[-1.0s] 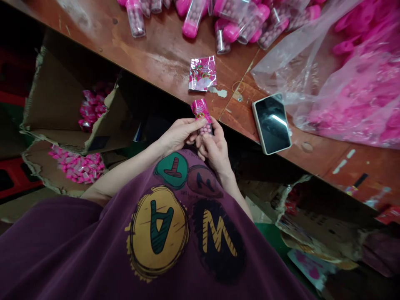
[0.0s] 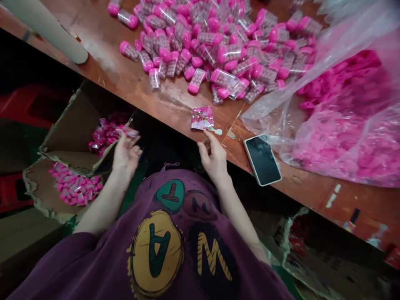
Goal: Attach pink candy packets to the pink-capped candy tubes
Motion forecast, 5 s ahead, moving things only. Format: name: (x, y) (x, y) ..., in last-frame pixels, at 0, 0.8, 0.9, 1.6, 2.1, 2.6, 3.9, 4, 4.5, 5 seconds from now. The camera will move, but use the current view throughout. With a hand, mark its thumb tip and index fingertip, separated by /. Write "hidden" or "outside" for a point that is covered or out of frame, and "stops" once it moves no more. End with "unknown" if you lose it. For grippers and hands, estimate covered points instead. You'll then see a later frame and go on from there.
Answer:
pink-capped candy tube: (154, 78) (154, 78) (154, 78) (154, 78) (156, 84) (201, 128) (211, 162) (211, 162) (208, 159) (203, 154)
pink printed candy packet: (202, 118) (202, 119) (199, 118) (155, 104) (138, 110) (183, 132) (203, 148) (204, 146) (207, 151) (202, 151)
left hand: (127, 134)/(136, 138) (198, 125)/(201, 130) (202, 118)/(201, 133) (164, 102)/(159, 116) (145, 109)/(143, 118) (190, 131)/(183, 140) (207, 141)/(202, 151) (210, 142)/(205, 153) (217, 160)/(210, 163) (211, 154)/(205, 164)
right hand: (197, 144)/(200, 130) (213, 123)/(208, 120) (215, 124)/(209, 119) (165, 100)/(164, 95) (157, 87)/(156, 79) (188, 129)/(199, 128) (212, 159)/(210, 153) (212, 159)/(210, 153) (208, 165)/(212, 150) (209, 161)/(211, 149)

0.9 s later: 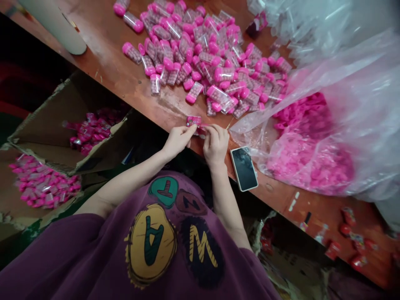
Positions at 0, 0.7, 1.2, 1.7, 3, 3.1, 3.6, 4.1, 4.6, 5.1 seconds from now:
pink-capped candy tube: (156, 84) (156, 84) (156, 88) (197, 136) (202, 167) (203, 167) (200, 164) (196, 159) (138, 133) hidden
pink printed candy packet: (195, 126) (156, 108) (138, 111) (181, 138) (197, 154) (198, 152) (201, 157) (196, 156) (138, 132) hidden
left hand: (198, 126)/(196, 140) (165, 107)/(158, 120) (144, 110)/(141, 118) (187, 137)/(179, 145) (201, 148)/(195, 156) (204, 149)/(198, 159) (208, 166)/(201, 168) (203, 160)/(197, 168) (137, 129)/(142, 138) (174, 131)/(176, 139)
right hand: (208, 133)/(203, 128) (166, 106)/(165, 100) (158, 90)/(157, 82) (186, 136)/(195, 136) (204, 165)/(202, 159) (204, 165)/(202, 158) (199, 170)/(203, 157) (201, 167)/(203, 155) (193, 153)/(192, 145) (193, 133)/(189, 128)

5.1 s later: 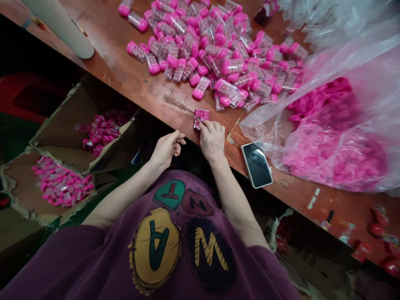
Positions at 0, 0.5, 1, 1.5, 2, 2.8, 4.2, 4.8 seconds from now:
pink-capped candy tube: (226, 88) (226, 88) (226, 88) (229, 110) (233, 135) (229, 159) (223, 159) (215, 160)
pink printed candy packet: (201, 118) (203, 120) (207, 121) (200, 115) (216, 130) (213, 142) stops
left hand: (182, 128)/(184, 136) (203, 119)/(200, 137) (215, 121)/(204, 131) (202, 113)/(193, 121) (219, 127)/(211, 135) (215, 134)/(205, 144) (212, 135)/(206, 143) (218, 141)/(210, 151)
right hand: (201, 130)/(197, 125) (211, 134)/(204, 126) (211, 125)/(212, 119) (224, 83)/(223, 86) (227, 131)/(231, 129) (231, 152)/(224, 155) (223, 160)/(223, 153) (215, 161)/(217, 156)

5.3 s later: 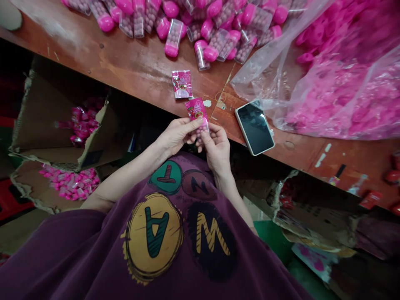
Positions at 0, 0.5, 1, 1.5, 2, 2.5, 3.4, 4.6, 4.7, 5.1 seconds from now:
pink printed candy packet: (196, 112) (195, 112) (196, 120) hidden hidden hidden hidden hidden hidden hidden
pink-capped candy tube: (174, 38) (174, 38) (174, 38) (174, 38) (174, 38) (174, 38) (173, 21) (204, 119) (203, 119) (201, 121)
pink printed candy packet: hidden hidden (181, 82) (181, 83) (178, 83) (179, 83) (128, 69) (190, 90) (192, 92) (197, 97)
left hand: (207, 116)/(202, 128) (206, 117)/(200, 129) (206, 123)/(199, 134) (103, 125)/(109, 128) (178, 85)/(180, 103) (194, 86)/(184, 102) (134, 65)/(134, 79) (202, 93)/(196, 109) (205, 98)/(197, 112) (207, 104)/(200, 114)
right hand: (202, 130)/(205, 125) (200, 136)/(205, 125) (195, 134)/(204, 120) (186, 100)/(183, 87) (188, 99)/(183, 97) (190, 89)/(195, 84) (166, 37)/(166, 26) (212, 112)/(207, 97) (210, 114)/(208, 98) (210, 116)/(206, 105)

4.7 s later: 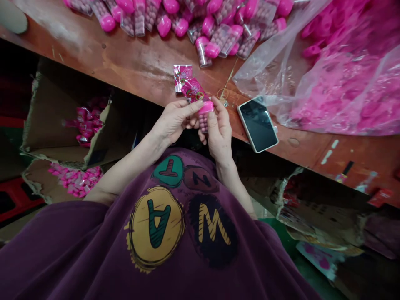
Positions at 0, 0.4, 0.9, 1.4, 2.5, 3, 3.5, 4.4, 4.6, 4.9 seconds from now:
pink-capped candy tube: (205, 118) (203, 119) (193, 119) (89, 119) hidden hidden hidden hidden hidden hidden
pink printed candy packet: (193, 90) (198, 95) (186, 109) (82, 117) hidden hidden hidden hidden hidden hidden
pink-capped candy tube: hidden hidden hidden hidden (160, 72) (207, 124) (211, 91) (212, 111) (210, 112) (208, 121)
pink printed candy packet: hidden hidden hidden hidden hidden (184, 78) (196, 88) (192, 113) (192, 114) (177, 101)
left hand: (206, 96)/(199, 110) (208, 102)/(201, 112) (196, 106)/(192, 124) (94, 124)/(105, 120) (148, 97)/(157, 101) (183, 93)/(189, 79) (195, 100)/(200, 96) (196, 105)/(192, 118) (190, 109)/(188, 117) (176, 98)/(173, 108)
right hand: (212, 112)/(210, 96) (211, 114)/(207, 103) (197, 119)/(200, 106) (158, 77)/(154, 77) (156, 79)/(152, 44) (203, 123)/(206, 110) (200, 89)/(212, 79) (197, 109)/(206, 99) (199, 110)/(205, 102) (211, 111)/(208, 111)

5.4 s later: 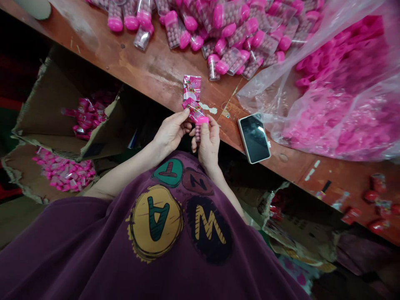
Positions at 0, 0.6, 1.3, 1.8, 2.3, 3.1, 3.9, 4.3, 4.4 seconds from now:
pink-capped candy tube: (201, 128) (195, 127) (196, 127) (196, 130) (197, 126) (128, 105) hidden hidden hidden
pink printed candy packet: (193, 111) (186, 108) (189, 109) (191, 112) (196, 117) (125, 104) hidden hidden hidden
pink printed candy packet: (192, 88) (192, 88) (192, 88) (192, 88) (192, 88) (192, 88) (198, 102) (201, 108) (197, 109)
left hand: (193, 104)/(191, 117) (199, 115)/(195, 122) (200, 114)/(196, 123) (200, 117)/(197, 125) (203, 126)/(201, 132) (124, 105)/(132, 110) (197, 98)/(193, 109) (208, 108)/(198, 116) (204, 105)/(193, 113)
right hand: (206, 120)/(205, 116) (198, 128)/(200, 117) (195, 132)/(202, 117) (193, 136)/(202, 119) (196, 135)/(203, 119) (187, 112)/(192, 95) (205, 110)/(206, 97) (203, 108)/(206, 102) (204, 102)/(202, 96)

